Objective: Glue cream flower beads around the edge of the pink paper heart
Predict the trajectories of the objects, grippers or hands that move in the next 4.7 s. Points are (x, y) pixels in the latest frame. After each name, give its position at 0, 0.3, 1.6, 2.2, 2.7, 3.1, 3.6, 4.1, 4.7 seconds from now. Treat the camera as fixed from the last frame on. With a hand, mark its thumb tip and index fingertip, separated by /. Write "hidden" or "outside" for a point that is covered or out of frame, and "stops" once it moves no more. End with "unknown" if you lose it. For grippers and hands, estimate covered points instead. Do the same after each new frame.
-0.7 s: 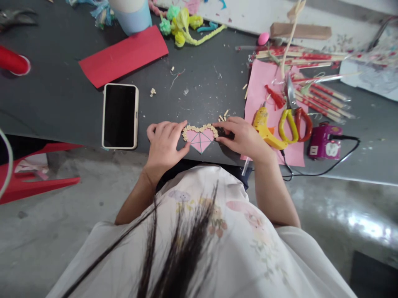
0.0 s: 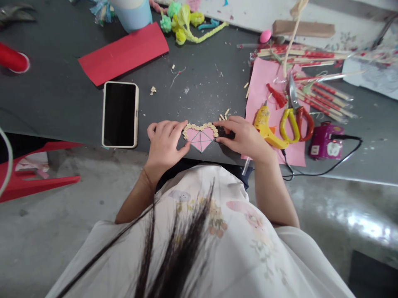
right hand: (217, 138)/(212, 126) (218, 137)/(212, 126) (218, 137)/(213, 127) (218, 138)/(213, 127) (220, 136)/(213, 125) (220, 136)/(214, 125) (220, 137)/(215, 127) (219, 140)/(217, 129) (221, 141)/(218, 133)

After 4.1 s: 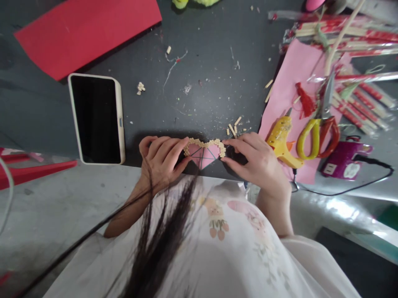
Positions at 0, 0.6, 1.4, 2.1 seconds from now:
left hand: (188, 156)/(189, 140) (192, 159)/(193, 140) (192, 159)/(191, 142) (204, 184)/(214, 182)

